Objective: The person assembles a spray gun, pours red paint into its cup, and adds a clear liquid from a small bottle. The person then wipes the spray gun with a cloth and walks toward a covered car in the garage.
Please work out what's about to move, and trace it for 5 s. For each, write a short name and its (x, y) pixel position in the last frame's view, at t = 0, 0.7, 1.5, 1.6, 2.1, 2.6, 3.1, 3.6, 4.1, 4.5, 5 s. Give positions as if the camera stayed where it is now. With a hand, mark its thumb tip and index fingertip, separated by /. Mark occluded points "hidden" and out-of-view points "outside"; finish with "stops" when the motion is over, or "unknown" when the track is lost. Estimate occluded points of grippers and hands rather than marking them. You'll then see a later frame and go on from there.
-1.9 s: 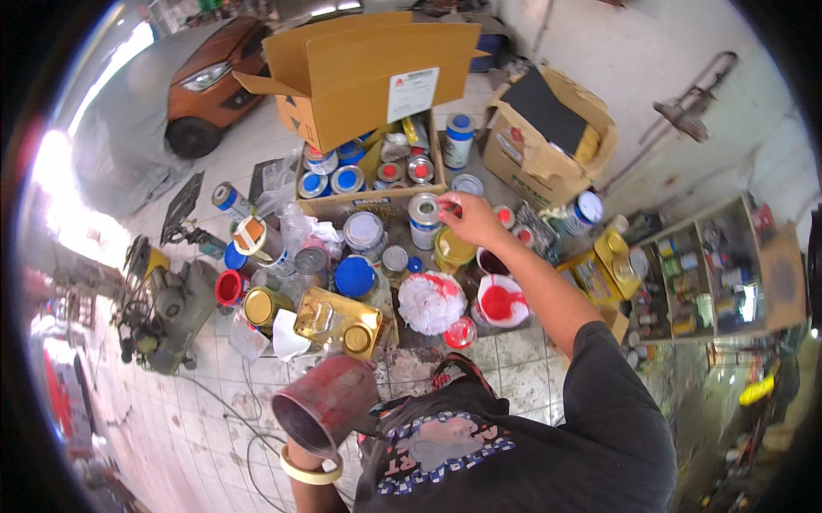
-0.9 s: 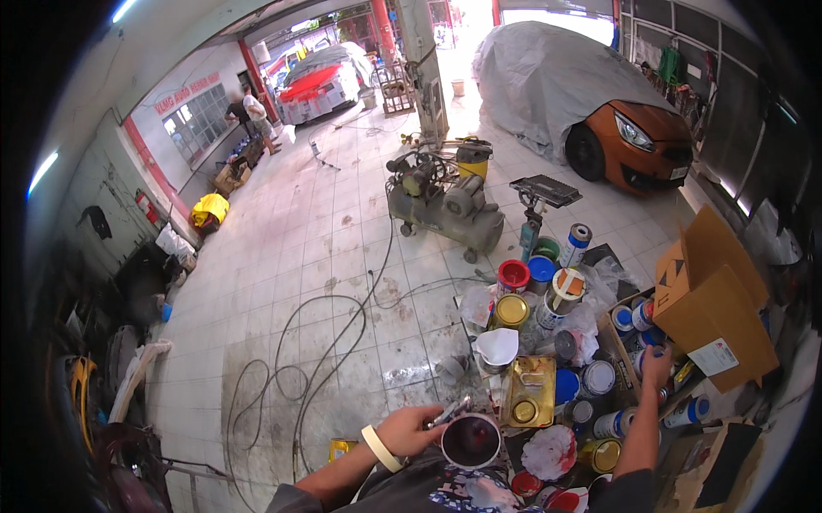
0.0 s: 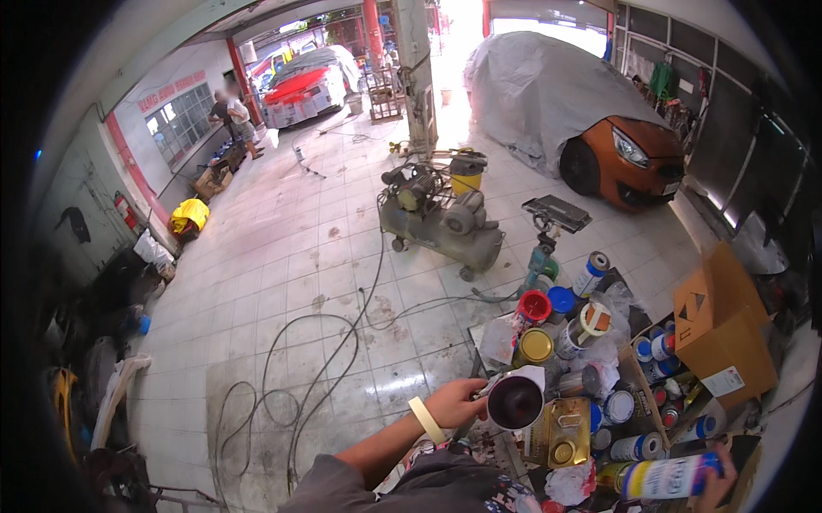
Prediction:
spray gun with metal cup: (509, 400) (475, 406) (452, 398) (453, 394) (528, 282) (536, 269) (504, 266) (465, 290) (428, 350) (470, 353) (508, 355)
tall blue and white 792 can: (668, 478) (706, 468) (613, 449) (609, 448) (601, 444) (601, 447) (601, 447) (601, 445) stops
small blue can cap: (714, 467) (740, 479) (624, 452) (616, 451) (602, 444) (603, 447) (602, 447) (601, 445) (597, 444) stops
left hand: (491, 399)/(493, 392) (479, 399)/(486, 396) (446, 400)/(453, 400) (443, 399)/(450, 399) (521, 296)/(523, 307) (527, 280)/(530, 288) (500, 279)/(507, 288) (457, 297)/(462, 306) (422, 353)/(427, 362) (462, 349)/(469, 339) (494, 349)/(512, 342)
right hand: (704, 467)/(716, 448) (716, 479)/(734, 453) (606, 450)/(624, 437) (598, 447)/(617, 434) (597, 441)/(611, 429) (596, 444)/(611, 436) (596, 445)/(610, 439) (596, 447)/(608, 437) (592, 448)/(602, 436) (588, 449)/(600, 436) (588, 443)/(595, 434)

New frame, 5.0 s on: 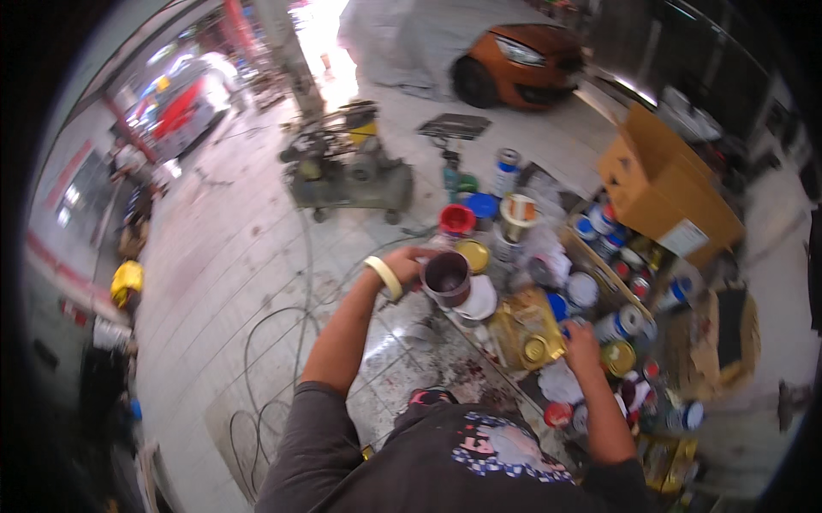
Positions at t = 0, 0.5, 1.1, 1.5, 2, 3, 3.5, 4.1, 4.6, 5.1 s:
spray gun with metal cup: (443, 276) (430, 357) (436, 380) (435, 375) (432, 384) (407, 390) (415, 383) (434, 360) (417, 363) (462, 327)
small blue can cap: (566, 331) hidden hidden hidden (575, 338) (569, 336) (570, 333) (571, 328) (581, 339) hidden
left hand: (426, 274)/(442, 261) (417, 345)/(435, 338) (424, 371)/(438, 368) (425, 367)/(437, 362) (419, 373)/(436, 370) (412, 383)/(427, 372) (421, 373)/(434, 366) (420, 352)/(421, 340) (405, 355)/(411, 347) (454, 316)/(461, 307)
right hand: (563, 338)/(567, 327) (569, 338)/(569, 330) (576, 343)/(572, 334) (578, 346)/(571, 332) (575, 349)/(573, 332) (564, 350)/(562, 336) (563, 346)/(559, 333) (566, 344)/(561, 333) (566, 357)/(570, 343) (570, 362)/(565, 343)

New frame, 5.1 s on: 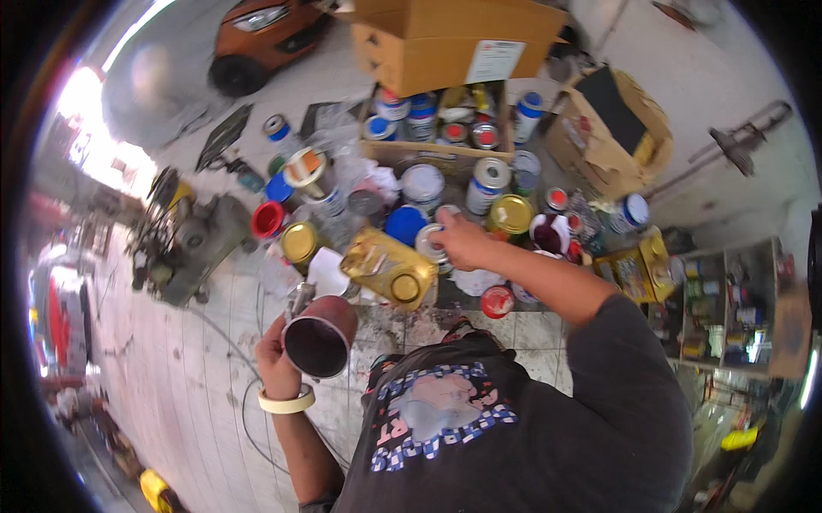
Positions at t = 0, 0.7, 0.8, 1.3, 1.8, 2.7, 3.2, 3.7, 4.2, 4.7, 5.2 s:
spray gun with metal cup: (316, 332) (288, 182) (299, 166) (436, 95) (473, 173) (480, 172) (479, 173) (468, 175) (455, 141) (323, 192) (298, 318)
tall blue and white 792 can: (433, 244) (435, 244) (441, 238) (437, 247) (447, 256) (468, 245) (454, 241) (439, 235) (439, 235) (445, 230) (437, 230)
left hand: (300, 332)/(300, 317) (278, 201)/(286, 191) (285, 182)/(292, 176) (434, 150)/(395, 103) (452, 188)/(436, 161) (460, 181)/(446, 152) (456, 184)/(444, 157) (444, 180)/(428, 155) (431, 155)/(412, 142) (302, 221)/(298, 203) (292, 345)/(277, 335)
right hand: (456, 258)/(437, 245) (451, 257)/(441, 247) (459, 245)/(454, 240) (457, 273)/(445, 249) (443, 268)/(443, 246) (469, 223)/(476, 234) (442, 248)/(453, 252) (488, 222)/(496, 218) (467, 229)/(469, 215) (458, 245)/(468, 210) (431, 247)/(447, 213)

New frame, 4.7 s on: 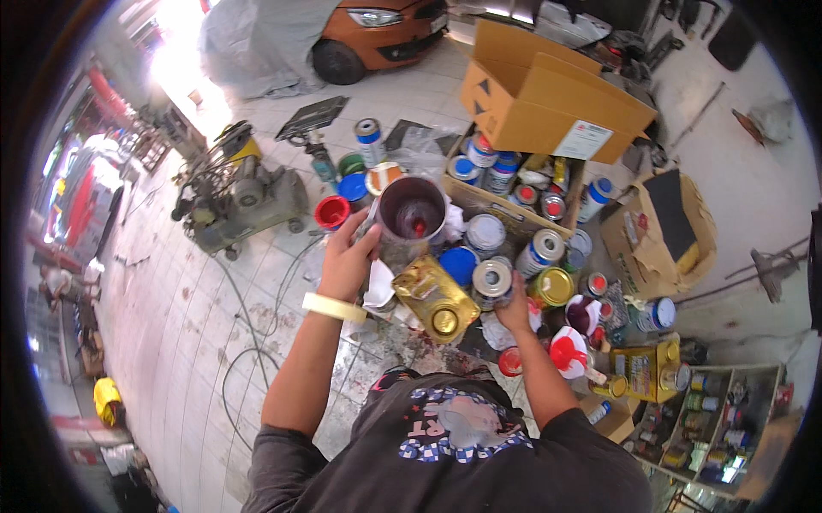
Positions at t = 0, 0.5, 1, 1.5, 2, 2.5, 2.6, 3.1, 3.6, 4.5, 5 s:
spray gun with metal cup: (403, 213) (334, 314) (375, 281) (389, 266) (407, 272) (411, 283) (410, 284) (411, 290) stops
tall blue and white 792 can: (492, 282) (488, 281) (505, 256) (471, 246) (484, 253) (491, 251) (491, 251) (490, 258) (488, 261) (492, 264) (507, 265)
left hand: (377, 232)/(376, 214) (321, 336)/(308, 322) (362, 316)/(331, 288) (368, 301)/(347, 272) (384, 300)/(361, 272) (387, 311)/(367, 281) (385, 315)/(366, 283) (385, 331)/(370, 292) (383, 335)/(371, 298) (387, 333)/(376, 297) (388, 334)/(378, 297)
right hand: (495, 299)/(515, 271) (473, 293)/(497, 268) (503, 271)/(536, 229) (485, 267)/(501, 211) (492, 275)/(483, 220) (494, 276)/(471, 225) (493, 275)/(468, 227) (496, 277)/(465, 232) (496, 280)/(462, 237) (498, 283)/(469, 238) (499, 286)/(483, 235)

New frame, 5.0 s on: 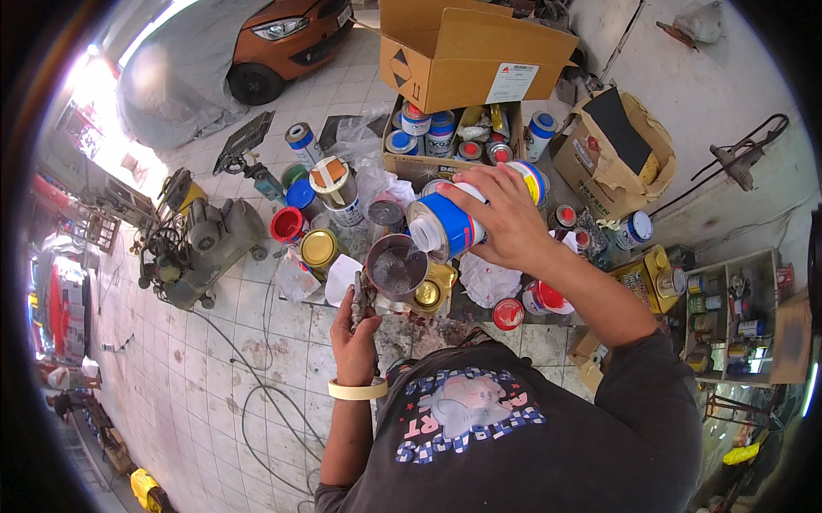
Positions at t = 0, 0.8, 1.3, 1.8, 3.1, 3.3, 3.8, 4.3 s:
spray gun with metal cup: (389, 271) (376, 257) (359, 255) (326, 280) (327, 312) (312, 319) (318, 303) (322, 292)
tall blue and white 792 can: (473, 208) (473, 240) (461, 236) (442, 254) (450, 256) stops
left hand: (376, 319)/(356, 286) (362, 307)/(337, 272) (353, 302)/(335, 270) (325, 320)/(311, 292) (331, 353)/(312, 324) (321, 356)/(305, 332) (322, 343)/(308, 317) (326, 334)/(314, 307)
right hand: (473, 239)/(441, 190) (461, 263)/(487, 215) (446, 257)/(471, 218) (439, 278)/(456, 233) (450, 259)/(455, 245) (448, 272)/(443, 248) (454, 277)/(430, 253) (489, 254)/(475, 217)

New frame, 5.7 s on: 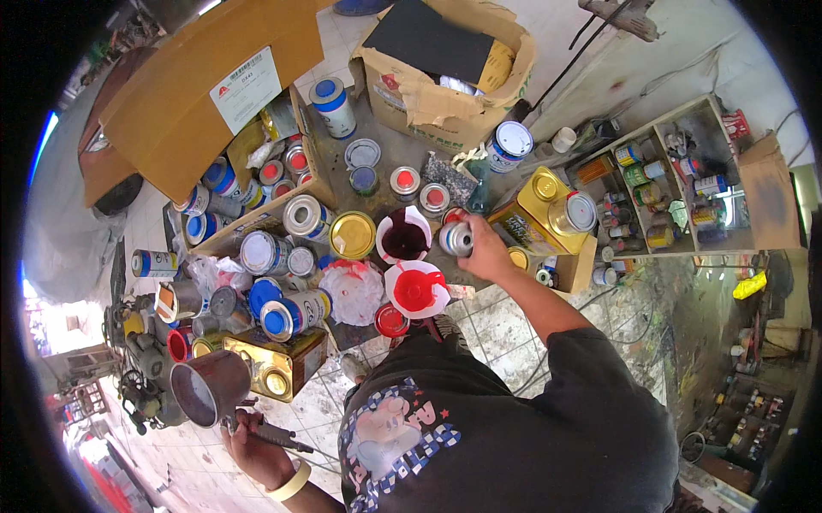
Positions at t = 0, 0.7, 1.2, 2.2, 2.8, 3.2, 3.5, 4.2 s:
spray gun with metal cup: (214, 392) (247, 352) (246, 354) (242, 365) (236, 363) (231, 371) (228, 381) (222, 387)
short white-labelled metal can: (457, 239) (301, 237) (161, 349) (124, 407) (118, 431) (124, 451) (131, 455) (140, 489)
left hand: (238, 427)/(231, 413) (259, 404)/(234, 372) (252, 407)/(229, 373) (248, 418)/(227, 379) (244, 419)/(224, 378) (239, 425)/(221, 379) (234, 427)/(219, 380) (231, 429)/(218, 382)
right hand: (460, 258)/(466, 220) (351, 230)/(321, 168) (237, 303)/(159, 307) (183, 348)/(154, 380) (172, 359)/(160, 398) (170, 376)/(166, 412) (172, 372)/(175, 425) (169, 405)/(179, 449)

